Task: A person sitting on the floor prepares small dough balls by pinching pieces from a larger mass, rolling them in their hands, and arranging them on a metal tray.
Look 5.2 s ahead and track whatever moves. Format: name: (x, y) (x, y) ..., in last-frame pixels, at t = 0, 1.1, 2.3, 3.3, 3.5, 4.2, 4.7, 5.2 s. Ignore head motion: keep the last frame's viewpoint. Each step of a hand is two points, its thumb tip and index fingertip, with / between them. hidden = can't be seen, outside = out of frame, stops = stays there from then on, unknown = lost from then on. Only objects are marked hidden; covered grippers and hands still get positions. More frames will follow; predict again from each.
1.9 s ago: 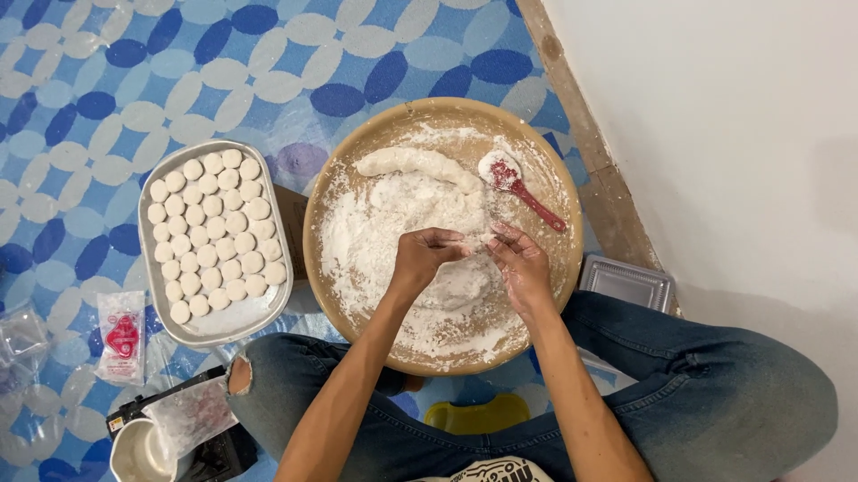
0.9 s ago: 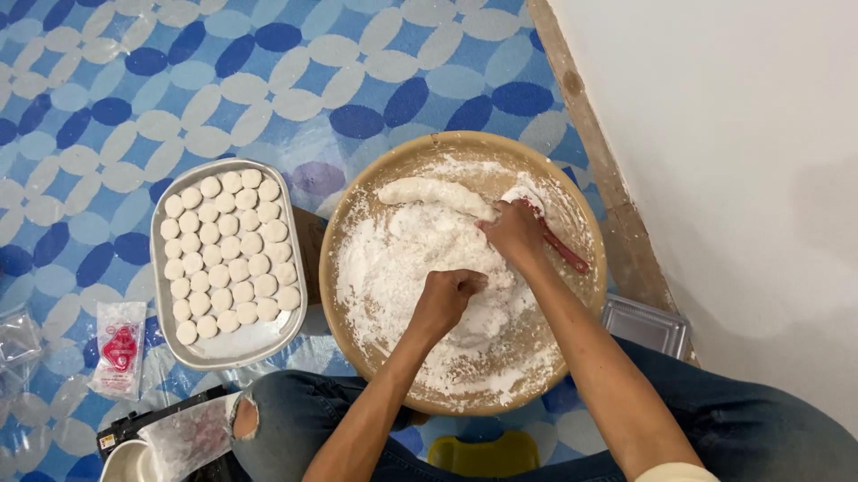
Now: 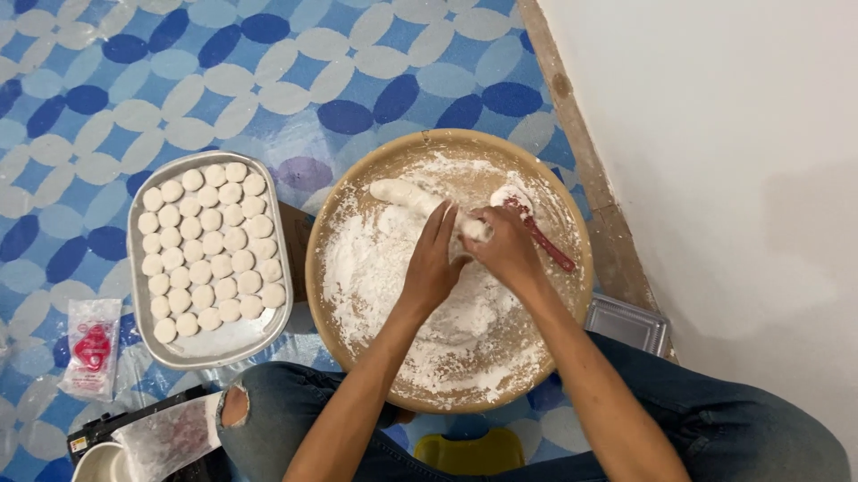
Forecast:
small dough ball: hidden hidden (495, 244) (540, 263) (525, 258) (459, 304) (428, 335) (466, 337)
left hand: (472, 256)/(457, 204) (475, 261)/(481, 223) (479, 250)/(484, 230) (479, 255)/(486, 234) (498, 246)/(496, 208) (420, 239)/(496, 241) (355, 254)/(447, 215) (485, 290)/(499, 269)
right hand: (462, 240)/(474, 217) (473, 249)/(484, 232) (494, 252)/(504, 239) (534, 262)/(540, 254) (528, 284)/(534, 251) (478, 303)/(467, 264) (479, 362)/(447, 260) (465, 352)/(483, 228)

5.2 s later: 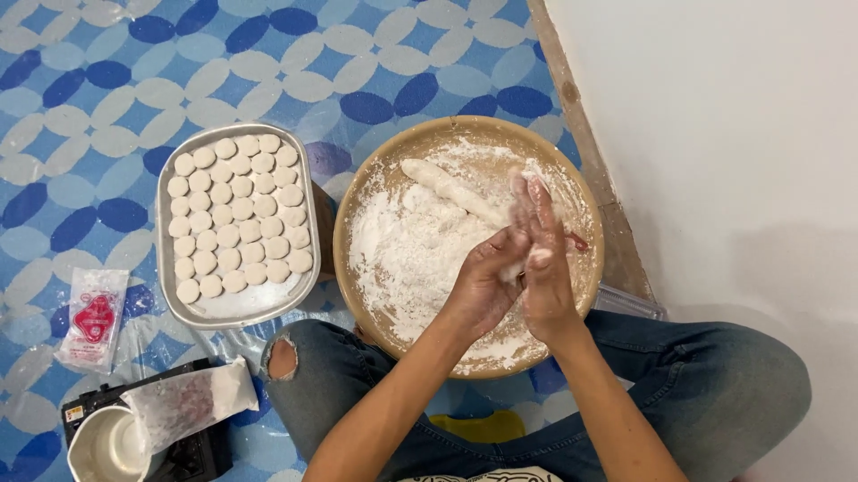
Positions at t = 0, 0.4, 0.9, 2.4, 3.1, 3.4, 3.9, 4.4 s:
small dough ball: (512, 272) (530, 283) hidden (481, 253) (475, 248) hidden hidden hidden
left hand: (520, 242)/(530, 228) (520, 255)/(551, 210) (465, 217)/(537, 205) (466, 231)/(494, 245) (481, 236)/(482, 235) (484, 242)/(496, 216) (484, 229)/(499, 217) (501, 238)/(498, 199)
right hand: (543, 248)/(540, 172) (536, 244)/(542, 156) (495, 291)/(493, 204) (538, 249)/(535, 250) (500, 248)/(512, 226) (503, 237)/(503, 228) (500, 239)/(502, 229) (522, 247)/(526, 235)

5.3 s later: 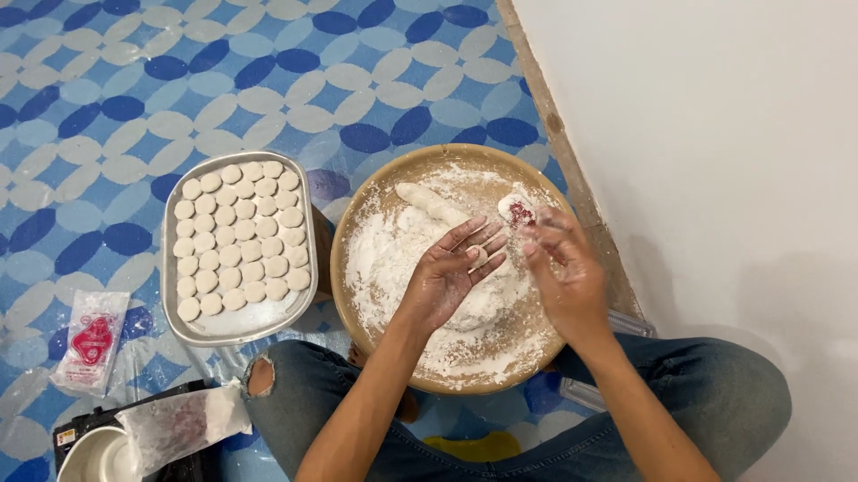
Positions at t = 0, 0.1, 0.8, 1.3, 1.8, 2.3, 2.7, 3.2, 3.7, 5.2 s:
small dough ball: (476, 254) (471, 267) (513, 286) (513, 278) (526, 249) (478, 257) (493, 286) (473, 272) (483, 294) (485, 298)
left hand: (475, 255)/(480, 221) (469, 261)/(483, 214) (524, 298)/(519, 236) (494, 277)/(514, 235) (513, 266)/(507, 220) (468, 233)/(487, 239) (512, 270)/(506, 220) (430, 238)/(476, 227) (458, 251)/(491, 244) (483, 295)/(484, 283)
right hand: (527, 242)/(521, 223) (526, 227)/(518, 209) (613, 210)/(549, 200) (504, 315)/(509, 254) (525, 292)/(538, 240) (508, 288)/(570, 208) (598, 235)/(616, 197) (493, 306)/(482, 244) (545, 249)/(508, 243) (529, 276)/(524, 292)

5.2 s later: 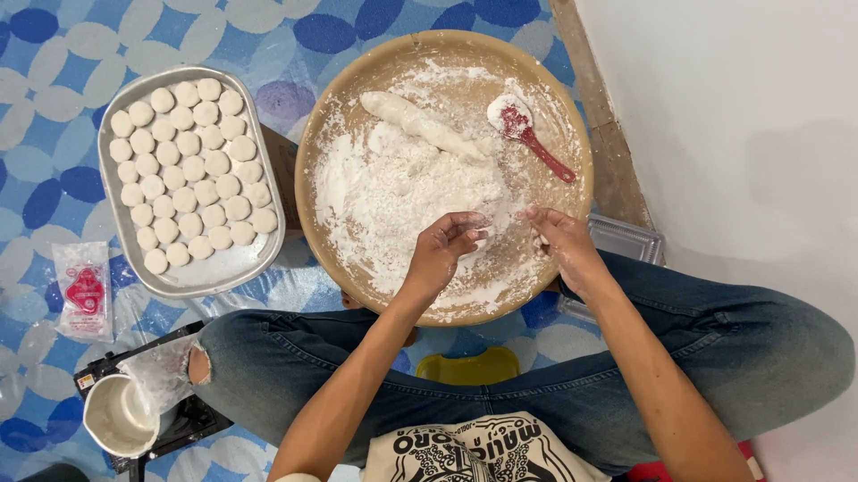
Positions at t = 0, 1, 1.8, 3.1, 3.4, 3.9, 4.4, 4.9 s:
left hand: (476, 233)/(479, 217) (467, 246)/(473, 246) (443, 305)/(449, 298) (451, 328)/(472, 278) (445, 308)/(472, 274) (421, 302)/(435, 280) (440, 305)/(463, 283) (429, 297)/(439, 286)
right hand: (530, 207)/(526, 223) (497, 305)/(495, 283) (475, 314)/(477, 294) (504, 259)/(489, 264) (500, 267)/(489, 258) (506, 262)/(494, 252) stops

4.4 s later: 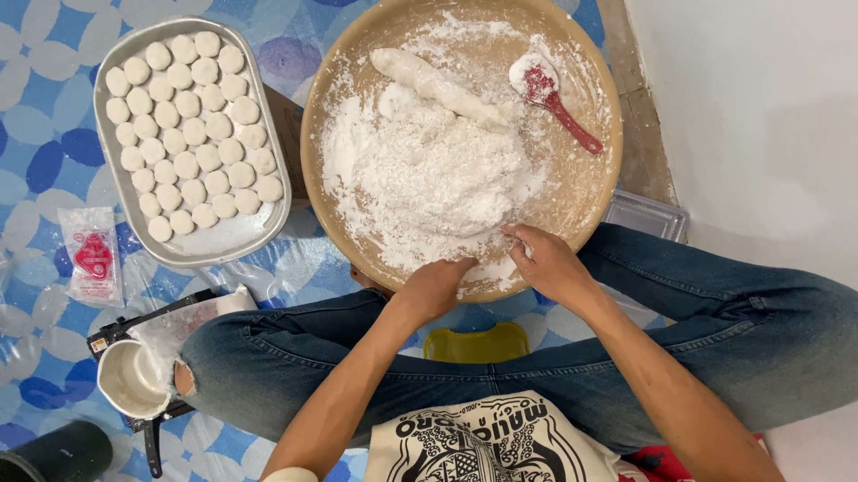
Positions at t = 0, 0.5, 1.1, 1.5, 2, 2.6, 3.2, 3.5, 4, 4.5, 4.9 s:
small dough ball: hidden hidden hidden hidden (479, 262) (484, 246) (480, 252) (481, 238) (465, 231) hidden hidden
left hand: (447, 287)/(471, 264) (435, 278)/(447, 266) (447, 275)/(458, 266) (455, 277)/(471, 257) (471, 271)/(479, 256) (484, 259)/(481, 238) (486, 249)/(484, 226) (455, 210)/(480, 205) (419, 169)/(505, 171) (371, 177)/(457, 133) (374, 171)/(472, 135)
right hand: (517, 246)/(505, 235) (515, 245)/(506, 232) (514, 248)/(503, 236) (512, 247)/(500, 238) (506, 254)/(496, 238) (480, 267)/(474, 223) (475, 271)/(470, 230) (468, 258)/(468, 214) (453, 271)/(444, 213) (405, 281)/(402, 175) (389, 314)/(379, 202)

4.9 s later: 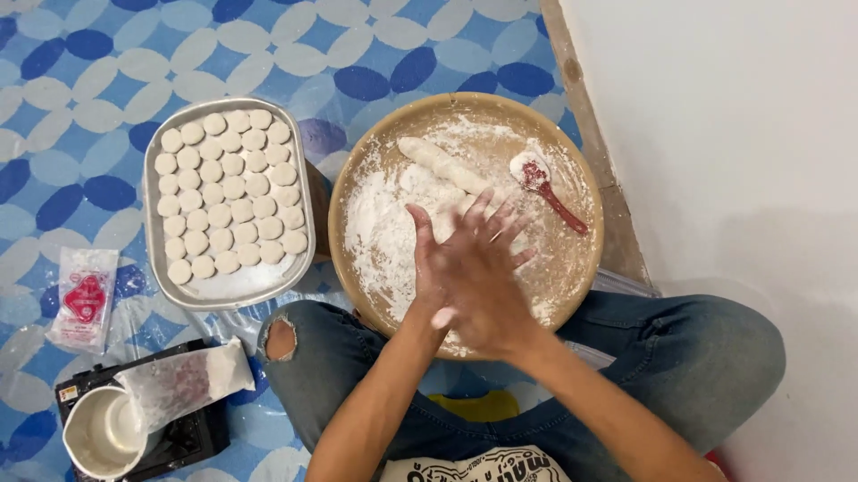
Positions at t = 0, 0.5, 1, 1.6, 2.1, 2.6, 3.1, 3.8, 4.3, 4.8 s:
left hand: (407, 211)/(488, 189) (401, 203)/(495, 185) (394, 215)/(488, 187) (390, 217)/(480, 177) (407, 281)/(428, 207) (400, 223)/(482, 189) (410, 220)/(505, 206) (436, 202)/(492, 182) (400, 225)/(455, 184) (386, 217)/(449, 187)
right hand: (423, 328)/(419, 232) (420, 301)/(427, 202) (434, 230)/(436, 143) (413, 264)/(404, 182) (410, 276)/(408, 184) (446, 234)/(451, 150) (444, 252)/(437, 169) (386, 347)/(367, 245) (392, 357)/(364, 262) (411, 332)/(388, 235)

